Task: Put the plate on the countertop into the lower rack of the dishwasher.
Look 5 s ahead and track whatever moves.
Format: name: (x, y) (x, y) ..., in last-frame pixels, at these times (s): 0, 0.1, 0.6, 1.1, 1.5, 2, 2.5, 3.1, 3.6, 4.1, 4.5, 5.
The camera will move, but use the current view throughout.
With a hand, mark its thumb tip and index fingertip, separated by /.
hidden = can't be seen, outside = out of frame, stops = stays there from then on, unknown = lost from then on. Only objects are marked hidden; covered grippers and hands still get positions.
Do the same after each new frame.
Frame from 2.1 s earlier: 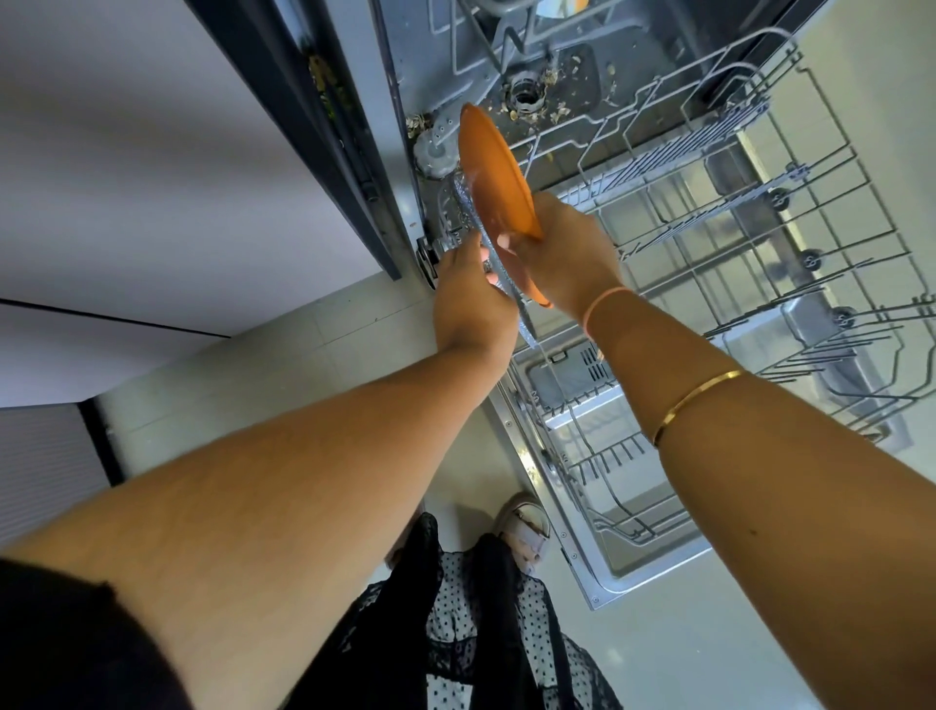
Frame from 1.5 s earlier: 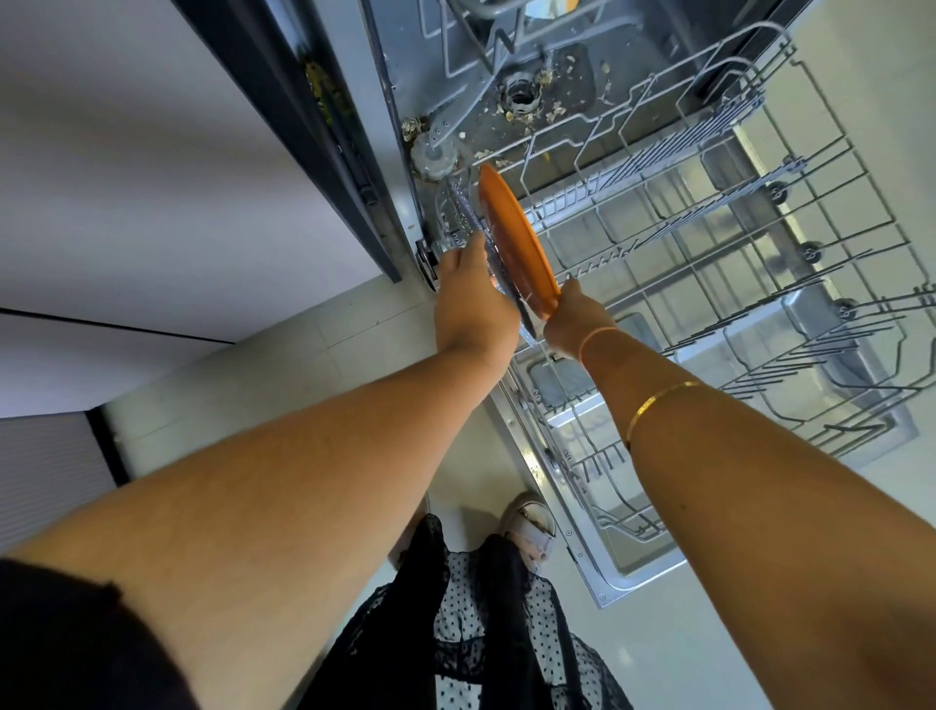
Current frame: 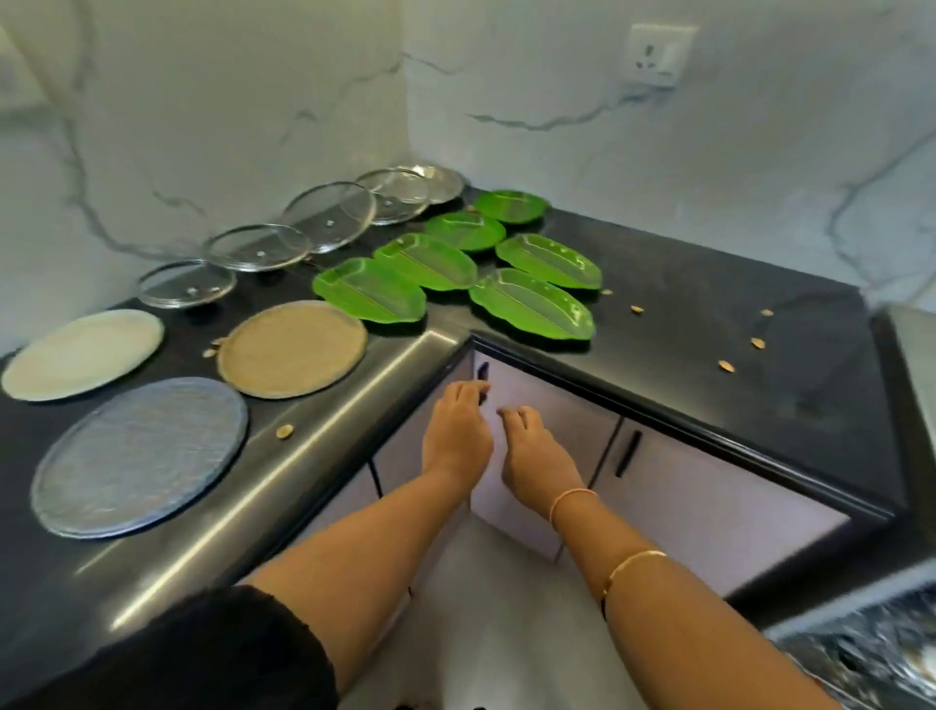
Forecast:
tan speckled plate: (291, 348) (291, 348) (291, 348) (318, 366) (383, 380) (552, 511) outside outside outside outside outside outside
left hand: (474, 409)/(482, 383) (413, 390)/(422, 362) (272, 394)/(273, 370) (292, 420)/(269, 390) (333, 417)/(314, 417) (510, 458)/(513, 495) outside outside outside outside outside outside
right hand: (510, 452)/(502, 408) (472, 423)/(457, 383) (330, 392)/(315, 367) (366, 438)/(356, 424) (425, 445)/(403, 429) (551, 557)/(570, 477) outside outside outside outside outside outside

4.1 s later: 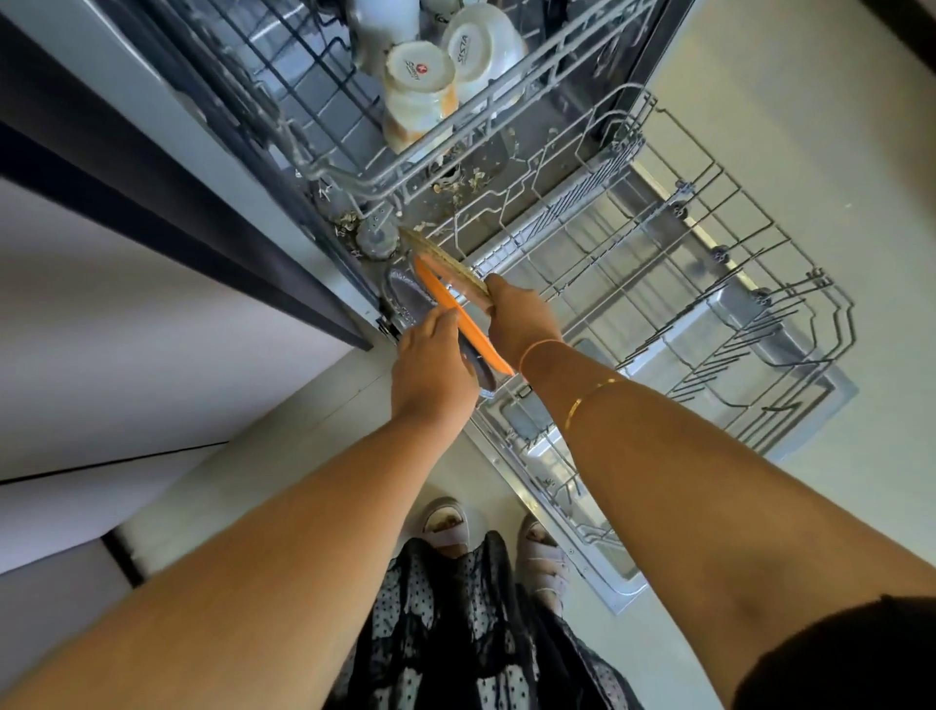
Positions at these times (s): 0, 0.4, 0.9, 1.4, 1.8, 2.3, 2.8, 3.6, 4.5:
tan speckled plate: (450, 272) (466, 301) (465, 301) (477, 332) (477, 317) (490, 305) (470, 278) (480, 309) (491, 338)
left hand: (453, 348)/(448, 296) (457, 355)/(448, 299) (456, 375)/(438, 312) (378, 435)/(363, 348) (456, 389)/(450, 324) (441, 379)/(437, 320) (445, 381)/(437, 325) (444, 385)/(439, 327) (151, 694)/(120, 579)
right hand: (507, 313)/(488, 290) (513, 374)/(511, 308) (493, 364)/(493, 288) (515, 383)/(510, 330) (505, 346)/(502, 313) (537, 296)/(519, 294) (510, 244)/(501, 260) (504, 321)/(508, 320) (180, 683)/(160, 611)

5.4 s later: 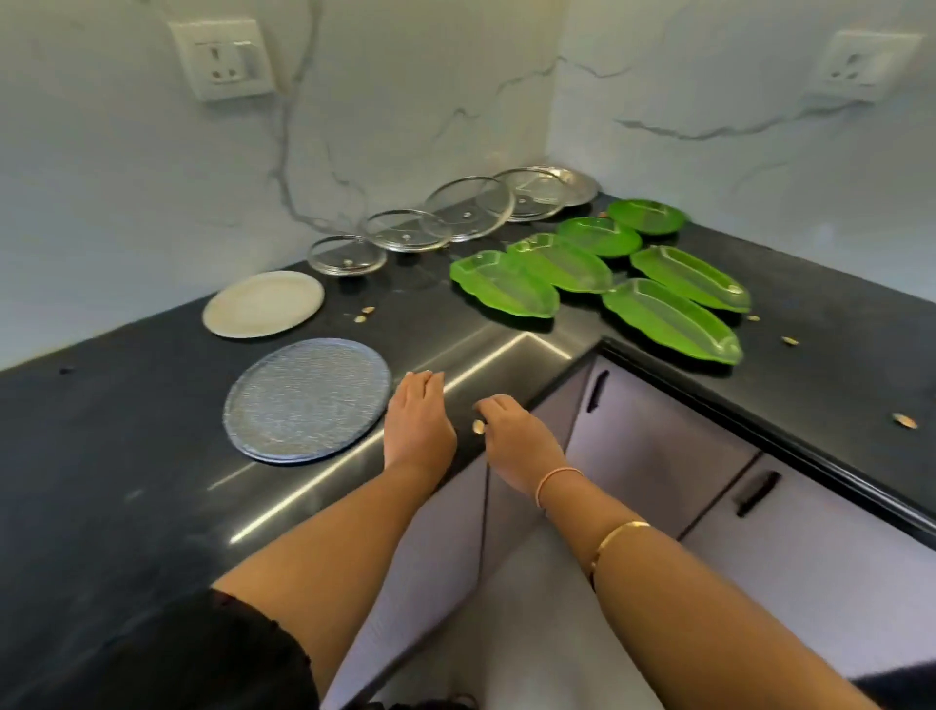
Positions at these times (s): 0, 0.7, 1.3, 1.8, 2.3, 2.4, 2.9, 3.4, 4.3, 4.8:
blue-grey speckled plate: (307, 400) (312, 385) (496, 349) outside outside outside outside outside outside outside
left hand: (432, 409)/(432, 368) (269, 425)/(256, 436) (467, 337)/(465, 367) (915, 633)/(883, 676) outside outside outside outside outside outside
right hand: (496, 428)/(480, 413) (388, 390)/(374, 373) (512, 419)/(537, 352) outside outside outside outside outside outside outside

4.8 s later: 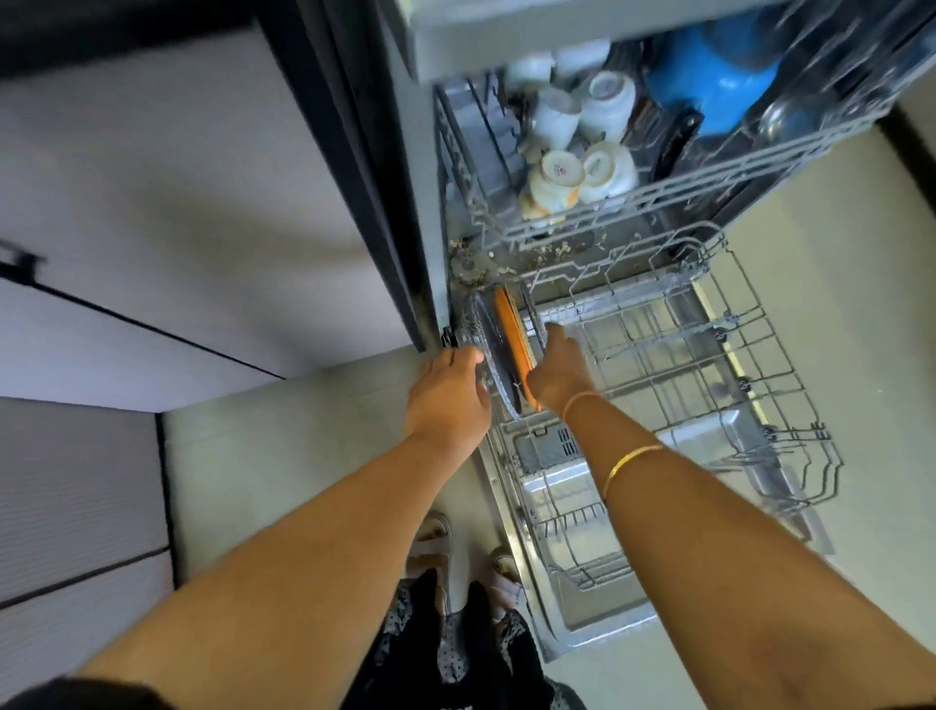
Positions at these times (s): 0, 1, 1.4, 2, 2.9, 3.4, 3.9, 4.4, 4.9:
cream plate: hidden hidden hidden hidden hidden hidden (263, 567) (650, 406) (593, 327)

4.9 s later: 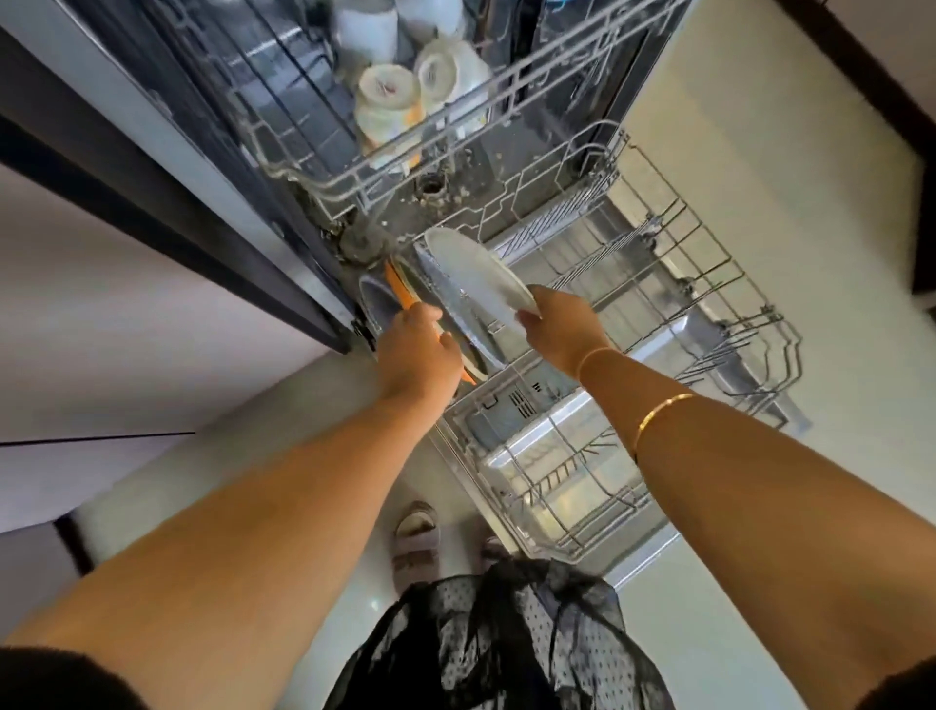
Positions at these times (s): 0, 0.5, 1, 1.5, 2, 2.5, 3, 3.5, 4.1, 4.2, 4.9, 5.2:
cream plate: (480, 278) (462, 256) (457, 272) (473, 312) stops
left hand: (437, 330)/(436, 309) (428, 324)/(432, 298) (421, 326)/(423, 302) (431, 340)/(431, 313) (380, 368)/(377, 325) unknown
right hand: (524, 309)/(515, 299) (495, 294)/(491, 292) (492, 299)/(492, 302) (503, 351)/(507, 302) (426, 344)/(432, 295) unknown

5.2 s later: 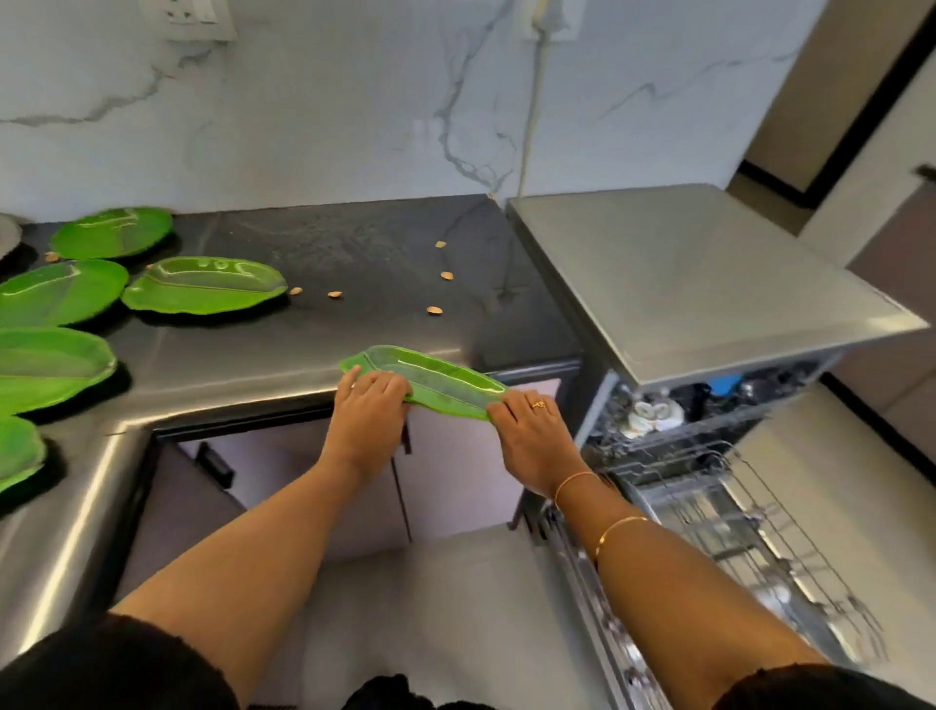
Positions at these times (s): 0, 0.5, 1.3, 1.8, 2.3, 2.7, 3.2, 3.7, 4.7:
green leaf-shaped plate: (427, 381) (774, 535) (730, 518) (672, 497) (667, 503) (669, 505) (677, 503) (677, 503) hidden
left hand: (404, 405)/(401, 404) (689, 537)/(699, 524) (663, 520)/(664, 490) (641, 522)/(644, 501) (641, 516)/(643, 500) (640, 518)/(643, 498) (638, 526)/(633, 495) (608, 486)/(595, 453) (191, 350)/(175, 318)
right hand: (507, 428)/(498, 416) (796, 578)/(795, 575) (745, 575)/(739, 572) (687, 537)/(678, 534) (686, 551)/(686, 533) (681, 553)/(685, 525) (682, 546)/(687, 511) (621, 488)/(613, 466) (233, 330)/(211, 283)

